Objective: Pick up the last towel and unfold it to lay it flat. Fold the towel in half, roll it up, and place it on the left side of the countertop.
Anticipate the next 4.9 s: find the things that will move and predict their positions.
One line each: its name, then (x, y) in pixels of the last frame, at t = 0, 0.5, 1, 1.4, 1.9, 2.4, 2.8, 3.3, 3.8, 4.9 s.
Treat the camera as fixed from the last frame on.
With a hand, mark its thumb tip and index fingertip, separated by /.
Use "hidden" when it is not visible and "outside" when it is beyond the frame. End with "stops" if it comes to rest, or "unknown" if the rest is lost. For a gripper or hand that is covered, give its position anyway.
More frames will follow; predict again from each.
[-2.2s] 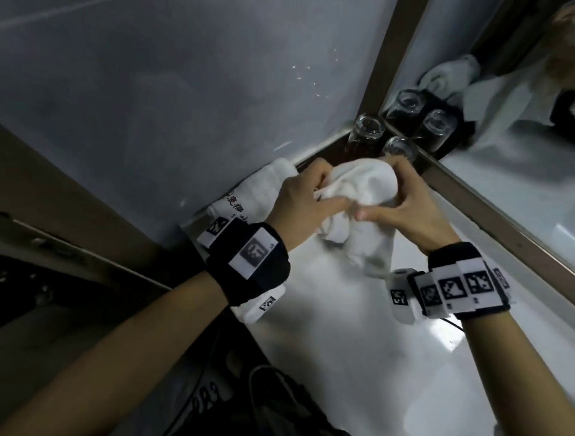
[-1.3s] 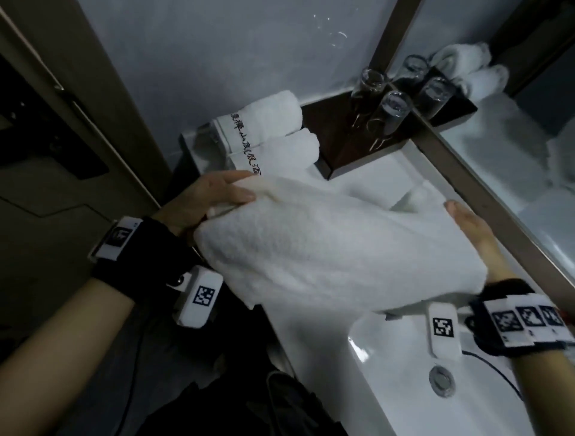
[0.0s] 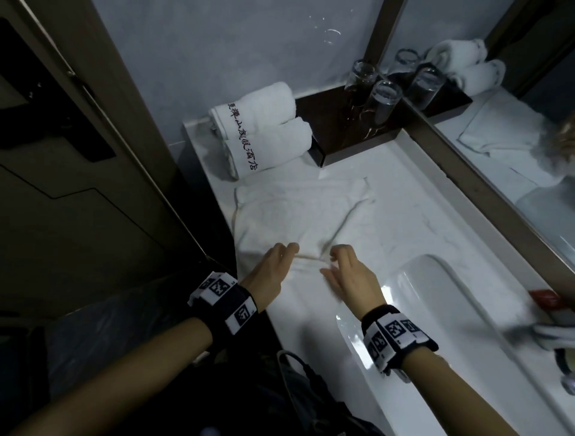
white towel with red lettering: (304, 223) (301, 225) (302, 232) (301, 249) (302, 236) (304, 231) (309, 228) (312, 235) (305, 238) (303, 238)
left hand: (268, 272)/(298, 248) (275, 274)/(272, 251) (250, 278)/(251, 276) (226, 272)/(222, 283) (226, 211)/(227, 208) (237, 195)/(234, 200) (248, 202)/(249, 188) (302, 251)/(294, 222) (291, 210)/(315, 200) (280, 303)/(299, 291)
right hand: (326, 268)/(330, 256) (336, 275)/(338, 258) (379, 274)/(381, 265) (391, 276)/(398, 287) (374, 213)/(388, 231) (368, 197)/(378, 208) (371, 200)/(367, 185) (358, 250)/(364, 246) (324, 284)/(334, 254) (338, 314)/(335, 301)

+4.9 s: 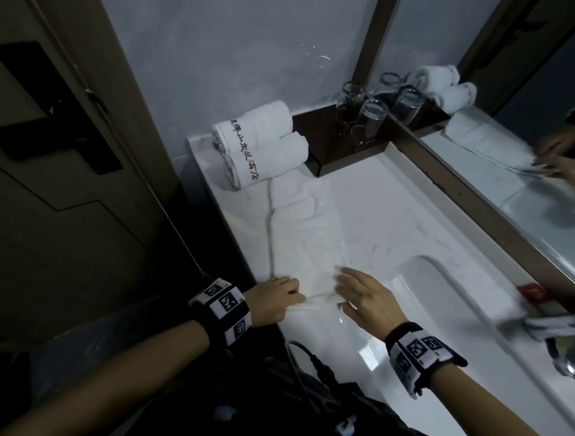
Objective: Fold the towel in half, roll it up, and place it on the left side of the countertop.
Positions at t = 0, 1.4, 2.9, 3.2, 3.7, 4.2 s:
white towel with red lettering: (305, 241) (302, 241) (304, 251) (304, 252) (302, 240) (298, 225)
left hand: (285, 303)/(303, 292) (269, 285)/(268, 280) (271, 247)/(279, 242) (267, 268)/(281, 248) (271, 234)/(277, 224) (267, 214)/(266, 195)
right hand: (342, 312)/(339, 299) (330, 292)/(327, 282) (335, 252)/(349, 249) (329, 282)/(328, 258) (332, 232)/(348, 239) (315, 236)/(330, 232)

